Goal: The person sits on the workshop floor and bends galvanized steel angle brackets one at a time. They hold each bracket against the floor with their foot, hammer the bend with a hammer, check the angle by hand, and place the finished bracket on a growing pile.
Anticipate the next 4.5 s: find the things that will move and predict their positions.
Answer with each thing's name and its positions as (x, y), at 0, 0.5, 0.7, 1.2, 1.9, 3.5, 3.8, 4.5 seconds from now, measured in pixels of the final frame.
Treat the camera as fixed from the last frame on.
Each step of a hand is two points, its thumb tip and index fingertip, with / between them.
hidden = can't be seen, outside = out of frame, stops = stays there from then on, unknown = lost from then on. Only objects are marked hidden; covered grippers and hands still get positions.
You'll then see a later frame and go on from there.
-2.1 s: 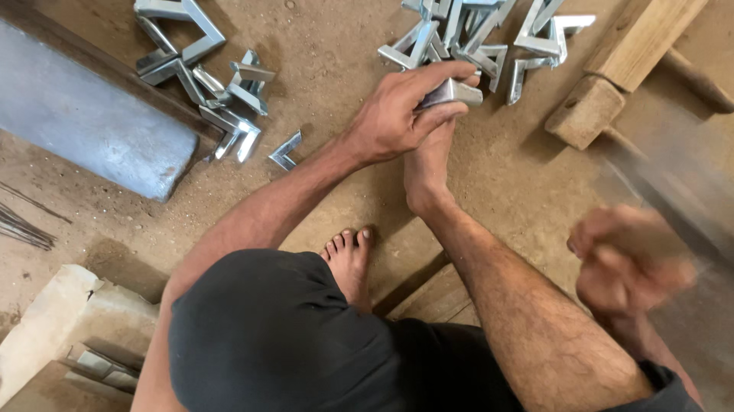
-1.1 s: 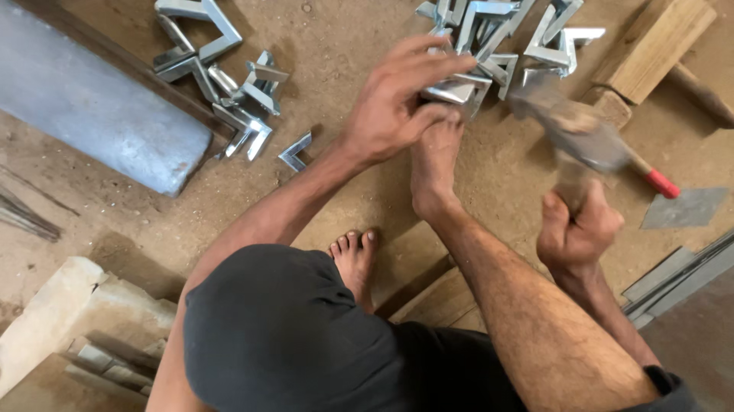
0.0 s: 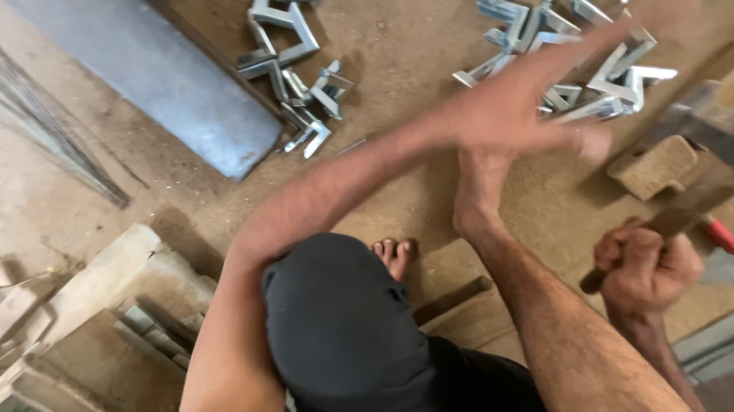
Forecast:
steel hammer with wooden handle: (694, 189) (672, 185) (668, 202) outside (557, 173) (681, 192) (661, 185) outside
galvanized steel angle bracket: (305, 39) (427, 57) (501, 68) (526, 123) (516, 120) hidden hidden hidden
galvanized steel angle bracket: hidden hidden (312, 56) (312, 56) (312, 56) (312, 56) (377, 77) (520, 122)
right hand: (641, 227)/(615, 243) (624, 234)/(598, 246) (624, 244)/(602, 248) (637, 281)/(634, 265) (579, 206)/(598, 207) (631, 234)/(606, 250) (615, 230)/(594, 242) (496, 130)/(492, 119)

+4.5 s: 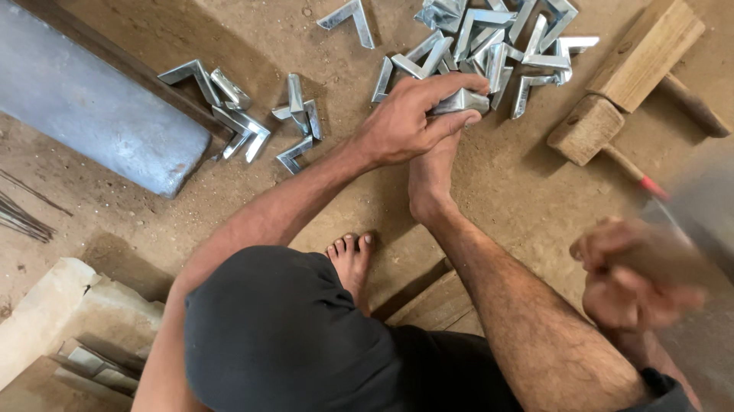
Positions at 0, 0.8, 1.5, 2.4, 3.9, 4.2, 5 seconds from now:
steel hammer with wooden handle: (686, 246) (502, 147) (517, 150) (600, 152) (584, 256) (537, 203) (504, 142)
galvanized steel angle bracket: (392, 65) (392, 65) (392, 65) (385, 75) (461, 99) (461, 100) (451, 102)
left hand: (469, 119)/(481, 80) (462, 113)/(484, 69) (476, 118)/(493, 87) (391, 84)/(363, 68) (476, 115)/(490, 86) (477, 116)/(491, 81) (463, 113)/(490, 85)
right hand: (441, 112)/(437, 101) (517, 179)/(536, 175) (537, 193)/(559, 198) (569, 200)/(552, 214) (535, 188)/(553, 184) (543, 199)/(560, 193) (529, 183)/(535, 185)

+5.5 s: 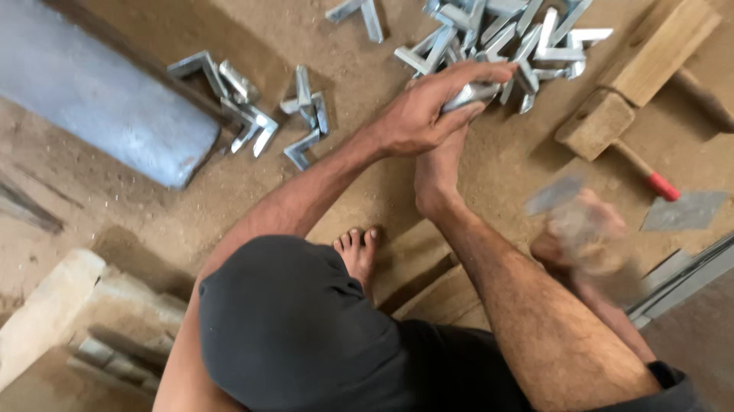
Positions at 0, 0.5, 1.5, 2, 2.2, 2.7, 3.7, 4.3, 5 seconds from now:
steel hammer with wooden handle: (583, 227) (665, 137) (686, 277) (545, 139) (513, 130) (698, 183) (584, 114) (637, 142) (694, 247)
galvanized steel angle bracket: (365, 7) (405, 39) (473, 94) (464, 95) (460, 88) (464, 100) (476, 96) hidden hidden
galvanized steel angle bracket: (303, 86) (303, 86) (303, 86) (303, 86) (303, 86) (303, 86) (303, 86) (307, 85) (477, 93)
left hand: (479, 108)/(502, 66) (415, 2)/outside (490, 109)/(502, 83) (482, 113)/(488, 89) (486, 111)/(499, 73) (498, 107)/(496, 96) (487, 109)/(510, 64) (321, 104)/(297, 75) (490, 108)/(504, 79)
right hand: (543, 180)/(552, 172) (607, 190)/(581, 200) (595, 235)/(609, 214) (553, 189)/(565, 181) (548, 190)/(563, 193) (461, 111)/(467, 102) (558, 164)/(563, 173) (589, 189)/(568, 202) (528, 174)/(537, 179)

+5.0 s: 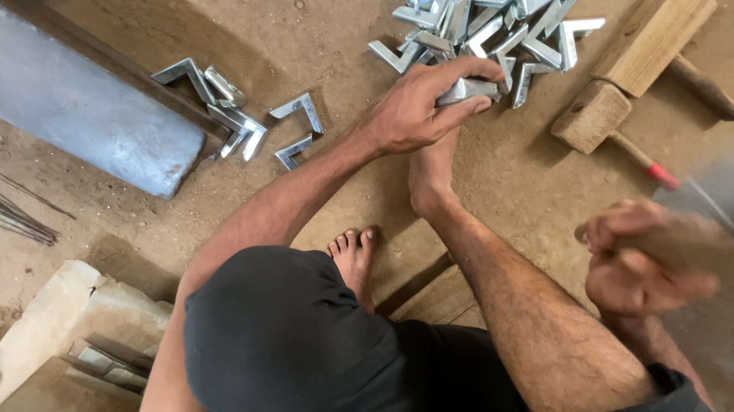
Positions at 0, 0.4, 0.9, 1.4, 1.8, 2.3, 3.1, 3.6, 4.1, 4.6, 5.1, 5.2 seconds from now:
steel hammer with wooden handle: (694, 240) (633, 252) (547, 123) (702, 280) (590, 244) (651, 136) (622, 141) (619, 144) (681, 178) (604, 258) (541, 130) (577, 141)
galvanized steel angle bracket: (466, 90) (463, 90) (457, 85) (461, 89) (464, 85) (507, 54) hidden hidden hidden hidden hidden hidden
galvanized steel angle bracket: (304, 103) (304, 103) (304, 103) (304, 103) (304, 103) (304, 103) (330, 102) (398, 89) (468, 82) (458, 84) (449, 82) (444, 78)
left hand: (481, 105)/(495, 74) (479, 105)/(492, 79) (479, 112)/(482, 49) (485, 98)/(487, 85) (470, 98)/(498, 70) (472, 82)/outside (345, 117)/(312, 87) (389, 83)/(386, 72) (479, 100)/(487, 57) (472, 99)/(481, 61) (456, 92)/(476, 45) (453, 104)/(472, 56)
right hand: (523, 170)/(534, 174) (526, 170)/(544, 171) (551, 175)/(564, 182) (616, 234)/(621, 220) (536, 177)/(555, 165) (594, 184)/(577, 194) (578, 189)/(557, 203) (570, 195)/(550, 207) (457, 104)/(450, 88) (550, 195)/(572, 178) (543, 180)/(558, 183) (557, 185)/(566, 193)

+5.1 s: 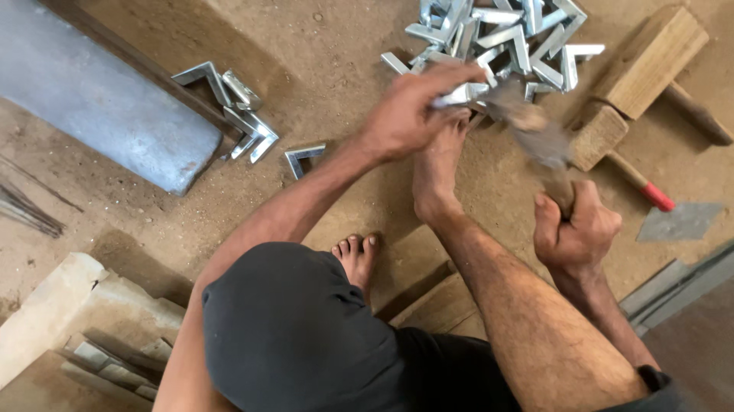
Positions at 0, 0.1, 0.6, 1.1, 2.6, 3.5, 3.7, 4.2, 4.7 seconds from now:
steel hammer with wooden handle: (541, 147) (576, 159) (641, 260) (563, 186) (608, 148) (706, 279) (521, 136) (533, 206) (696, 231)
galvanized steel angle bracket: (208, 70) (208, 70) (208, 70) (208, 70) (393, 86) (469, 96) (459, 97) (466, 94) (469, 103)
left hand: (462, 106)/(483, 63) (460, 117)/(479, 74) (487, 114)/(490, 95) (488, 112)/(506, 77) (413, 99)/(409, 77) (484, 117)/(489, 74) (480, 113)/(481, 71) (468, 111)/(485, 70) (491, 114)/(492, 107)
right hand: (542, 195)/(557, 198) (556, 200)/(564, 208) (655, 305)/(642, 287) (548, 190)/(554, 191) (574, 206)/(548, 217) (642, 269)/(624, 241) (559, 204)/(576, 202) (543, 194)/(554, 188) (555, 197)/(555, 200)

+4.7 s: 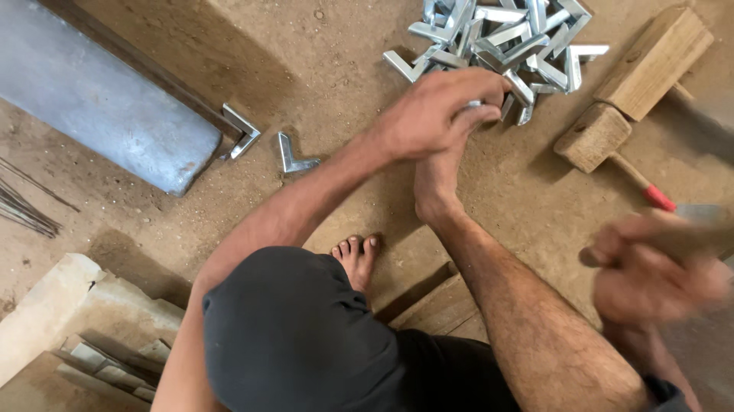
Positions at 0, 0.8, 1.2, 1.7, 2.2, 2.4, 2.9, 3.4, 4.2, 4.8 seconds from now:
steel hammer with wooden handle: (700, 235) (629, 139) (603, 150) (606, 157) (634, 159) (700, 272) (684, 216) (551, 133) (599, 159) (583, 180)
galvanized steel angle bracket: (474, 104) (505, 82) hidden hidden hidden hidden hidden hidden hidden hidden
galvanized steel angle bracket: hidden hidden (369, 146) (407, 111) (479, 94) (477, 98) (486, 94) (470, 94) (468, 87) (473, 94)
left hand: (494, 114)/(496, 108) (518, 126)/(525, 22) (367, 153)/(358, 135) (394, 105)/(401, 96) (490, 114)/(509, 66) (488, 116)/(510, 54) (494, 111)/(505, 53) (479, 110)/(491, 66) (475, 129)/(488, 74) (493, 107)/(509, 73)
right hand: (557, 199)/(557, 202) (584, 192)/(563, 203) (573, 200)/(552, 211) (576, 204)/(555, 216) (603, 220)/(578, 221) (662, 282)/(630, 243) (632, 257)/(606, 229) (551, 189)/(566, 193) (577, 207)/(568, 212) (547, 186)/(565, 187)

